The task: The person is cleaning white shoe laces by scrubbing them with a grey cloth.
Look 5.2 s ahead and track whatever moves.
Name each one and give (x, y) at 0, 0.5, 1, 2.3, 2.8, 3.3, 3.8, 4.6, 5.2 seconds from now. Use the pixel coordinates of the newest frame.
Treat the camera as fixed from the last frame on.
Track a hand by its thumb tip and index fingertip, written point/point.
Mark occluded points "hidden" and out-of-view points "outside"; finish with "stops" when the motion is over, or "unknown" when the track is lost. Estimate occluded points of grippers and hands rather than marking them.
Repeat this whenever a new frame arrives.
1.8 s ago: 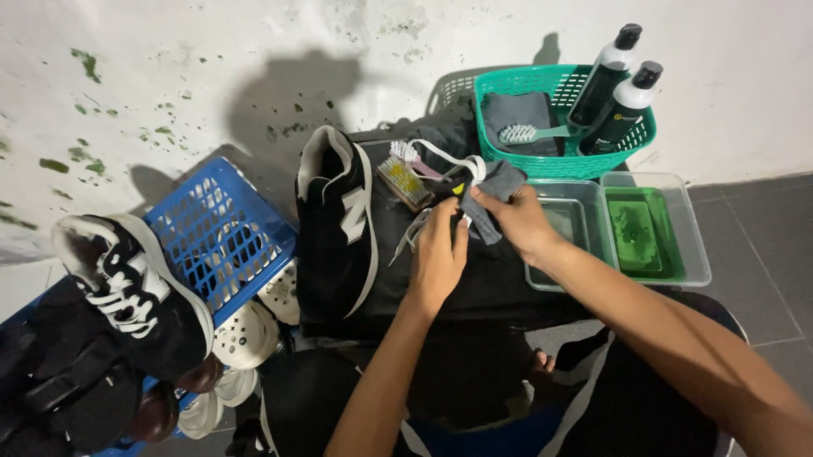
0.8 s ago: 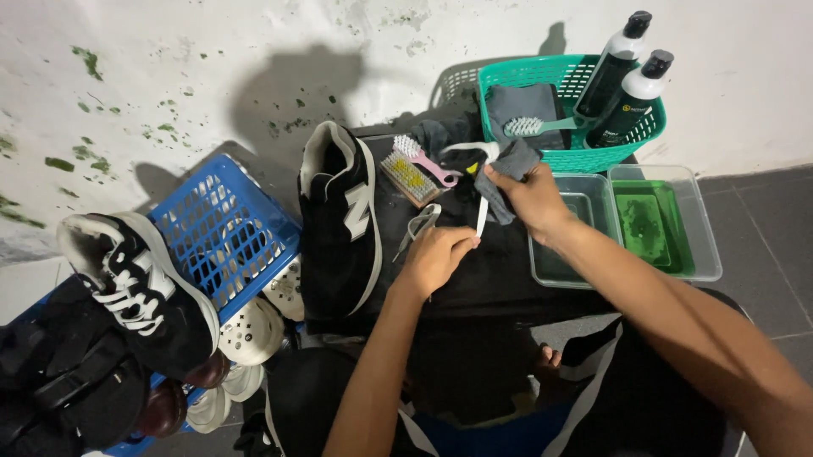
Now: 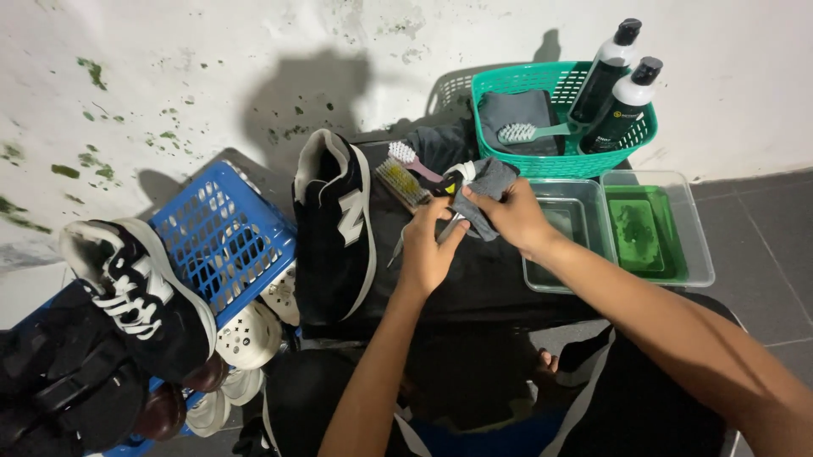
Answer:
grey cleaning cloth: (484, 194) (485, 199) (502, 177) (479, 209) (486, 193) (499, 178) (476, 195) (478, 194) (504, 165)
white shoelace: (450, 226) (457, 180) (475, 212) (445, 215) (442, 220) (475, 219) (449, 222) (414, 231) (456, 204)
left hand: (466, 224)/(451, 204) (465, 227)/(465, 228) (459, 242)/(458, 248) (468, 231)/(457, 244) (479, 239)/(467, 250) (479, 236)/(467, 221) (461, 226)/(453, 231) (467, 225)/(462, 237) (452, 223)/(447, 231)
right hand: (464, 189)/(466, 195) (465, 196)/(465, 192) (481, 172)/(484, 165) (457, 206)/(459, 208) (461, 192)/(466, 193) (473, 174)/(477, 180) (448, 189)/(452, 196) (454, 194)/(457, 196) (484, 157)/(481, 160)

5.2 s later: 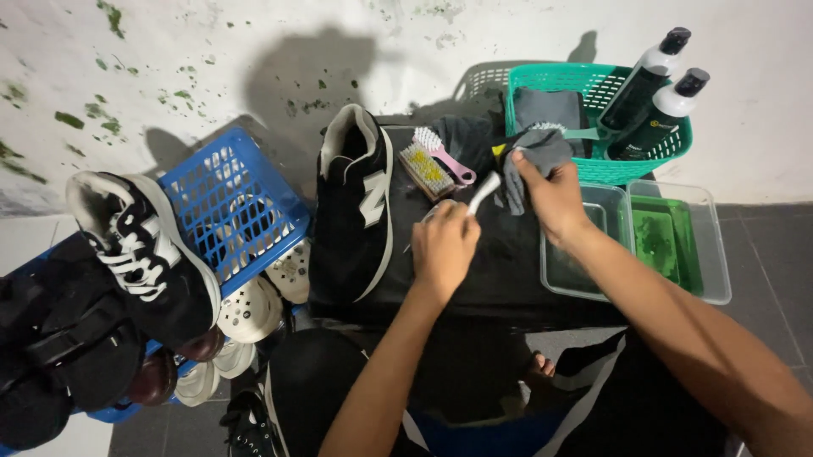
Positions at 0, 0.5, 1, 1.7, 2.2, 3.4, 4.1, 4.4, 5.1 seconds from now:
grey cleaning cloth: (533, 163) (506, 185) (488, 207) (486, 207) (484, 214) (485, 208) (491, 209) (488, 207) (480, 233)
white shoelace: (478, 198) (447, 206) (449, 187) (455, 208) (456, 203) (456, 200) (453, 236) (456, 237) (453, 217)
left hand: (472, 217)/(465, 224) (437, 179)/(440, 207) (452, 184)/(452, 204) (461, 189)/(455, 191) (460, 192)/(459, 198) (455, 154)/(457, 161) (449, 164)/(455, 201) (474, 172)/(473, 184) (460, 165)/(459, 163)
right hand: (514, 152)/(510, 155) (492, 191)/(489, 182) (470, 219)/(466, 207) (463, 218)/(463, 208) (465, 222)/(467, 218) (455, 220)/(470, 230) (471, 209)/(473, 223) (474, 210)/(473, 224) (465, 241)/(475, 254)

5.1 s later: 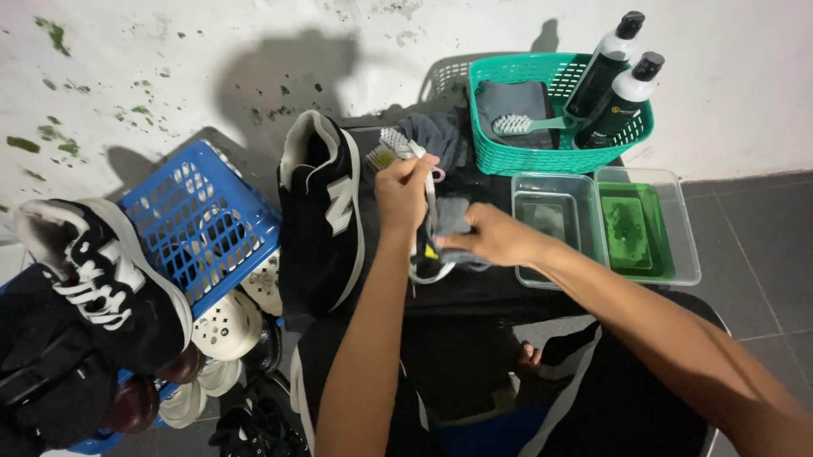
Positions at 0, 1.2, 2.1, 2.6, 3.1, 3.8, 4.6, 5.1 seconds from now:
grey cleaning cloth: (455, 231) (461, 208) (466, 212) (457, 216) (450, 257) (463, 215) (455, 268) (466, 214)
white shoelace: (428, 216) (427, 163) (444, 168) (441, 161) (413, 182) (426, 157) (421, 171) (433, 158)
left hand: (433, 163)/(431, 161) (441, 166)/(456, 180) (438, 180)/(442, 203) (436, 184)/(442, 184) (406, 159)/(416, 177) (449, 174)/(426, 220) (419, 166)/(434, 173) (449, 178)/(444, 213)
right hand: (440, 240)/(452, 252) (448, 215)/(466, 231) (450, 219)/(473, 235) (444, 227)/(467, 244) (444, 267)/(471, 278) (453, 224)/(465, 239) (448, 285)/(486, 284) (454, 223)/(465, 238)

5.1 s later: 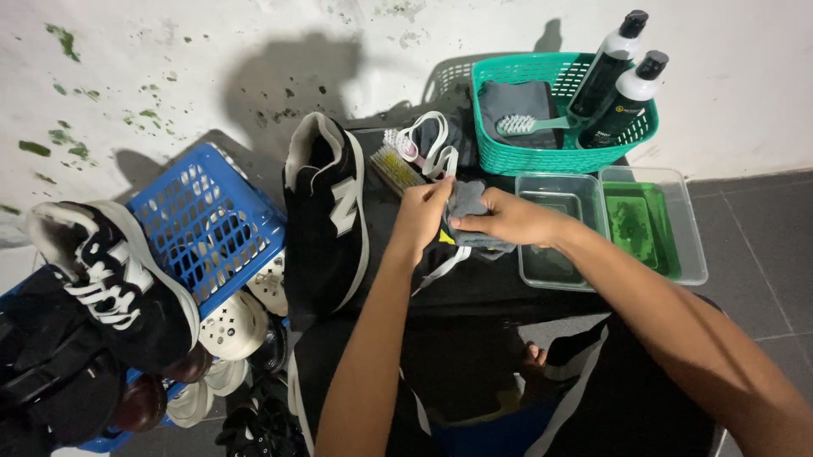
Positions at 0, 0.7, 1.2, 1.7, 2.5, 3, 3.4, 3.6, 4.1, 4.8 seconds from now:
grey cleaning cloth: (470, 213) (463, 243) (472, 211) (467, 214) (478, 278) (489, 201) (476, 198) (482, 201) (477, 202) (473, 205)
white shoelace: (437, 159) (428, 174) (431, 152) (429, 152) (411, 167) (427, 159) (429, 160) (432, 158) (447, 153) (448, 160)
left hand: (453, 178)/(449, 212) (426, 168)/(442, 179) (459, 175)/(463, 203) (449, 176)/(457, 180) (404, 165)/(420, 171) (440, 192)/(437, 210) (450, 203)/(436, 187) (472, 215)/(439, 181) (458, 214)/(452, 179) (450, 222)/(442, 217)
right hand: (458, 223)/(470, 238) (453, 259)/(478, 271) (458, 220)/(466, 236) (451, 229)/(474, 243) (482, 293)/(509, 289) (481, 198)/(477, 207) (470, 195)/(488, 222) (468, 202)/(474, 220) (458, 196)/(470, 222) (451, 201)/(460, 215)

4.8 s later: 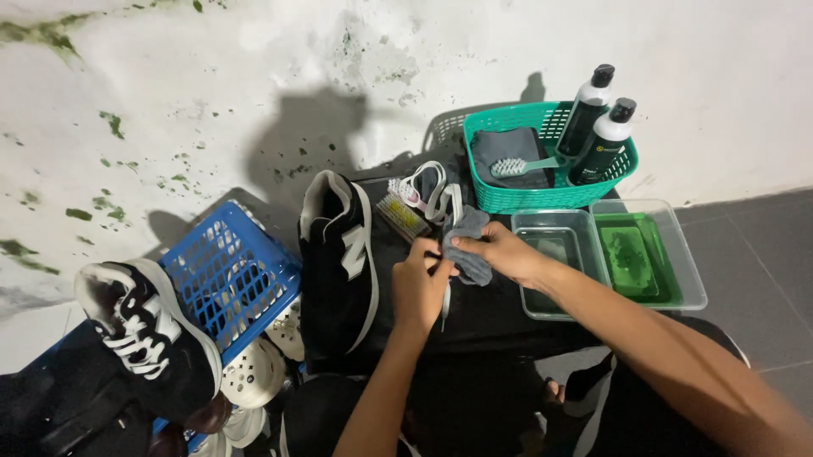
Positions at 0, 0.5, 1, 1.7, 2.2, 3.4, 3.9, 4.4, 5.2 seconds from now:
grey cleaning cloth: (467, 242) (470, 251) (470, 255) (473, 229) (468, 241) (472, 235) (482, 222) (476, 220) (490, 210)
white shoelace: (442, 203) (442, 203) (442, 205) (442, 207) (438, 208) (440, 202) (454, 197) (441, 183) (475, 219)
left hand: (448, 259)/(440, 255) (461, 274)/(462, 285) (462, 276)/(451, 296) (457, 275)/(442, 253) (457, 263)/(447, 262) (460, 259)/(457, 262) (487, 289)/(491, 284) (475, 252)/(457, 241) (480, 292)/(472, 301)
right hand: (446, 240)/(456, 252) (448, 251)/(461, 250) (448, 251)/(453, 258) (456, 226)/(460, 234) (451, 232)/(458, 246) (451, 227)/(460, 244) (460, 217)/(470, 235) (461, 211)/(468, 231) (474, 203)/(478, 218)

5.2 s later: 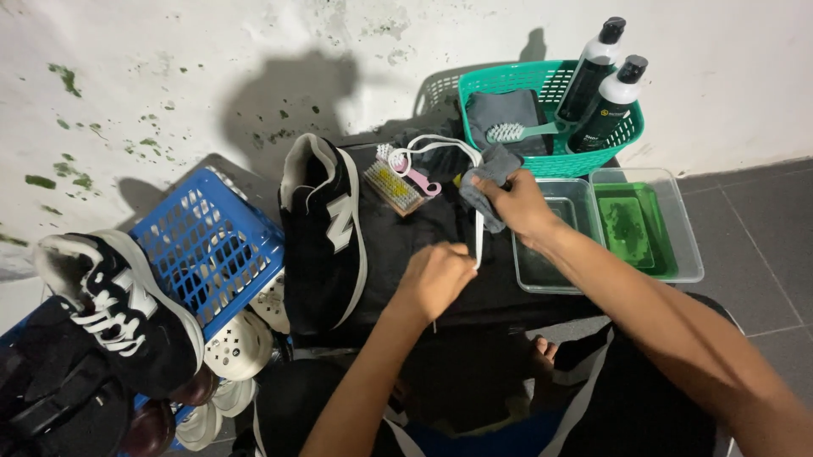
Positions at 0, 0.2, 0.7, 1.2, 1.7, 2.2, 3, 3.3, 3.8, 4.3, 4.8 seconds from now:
grey cleaning cloth: (489, 182) (492, 178) (482, 186) (480, 194) (481, 193) (469, 215) (472, 207) (468, 211) (483, 200) (472, 207) (472, 208)
white shoelace: (473, 190) (469, 203) (451, 155) (453, 219) (453, 220) (442, 179) (453, 237) (450, 233) (468, 234) (454, 180) (449, 184)
left hand: (476, 269)/(467, 277) (449, 240)/(448, 235) (474, 224)/(466, 222) (459, 227)/(450, 236) (442, 246)/(443, 232) (460, 242)/(450, 247) (465, 260)/(449, 245) (463, 245)/(450, 249) (465, 257)/(460, 257) (457, 234)/(448, 227) (455, 237)/(453, 240)
right hand: (472, 173)/(476, 189) (477, 168)/(482, 182) (465, 180)/(468, 192) (467, 190)/(464, 196) (465, 188)/(464, 189) (452, 205)/(453, 221) (455, 197)/(456, 212) (454, 202)/(454, 218) (465, 194)/(466, 201) (454, 201)/(454, 203) (457, 206)/(453, 205)

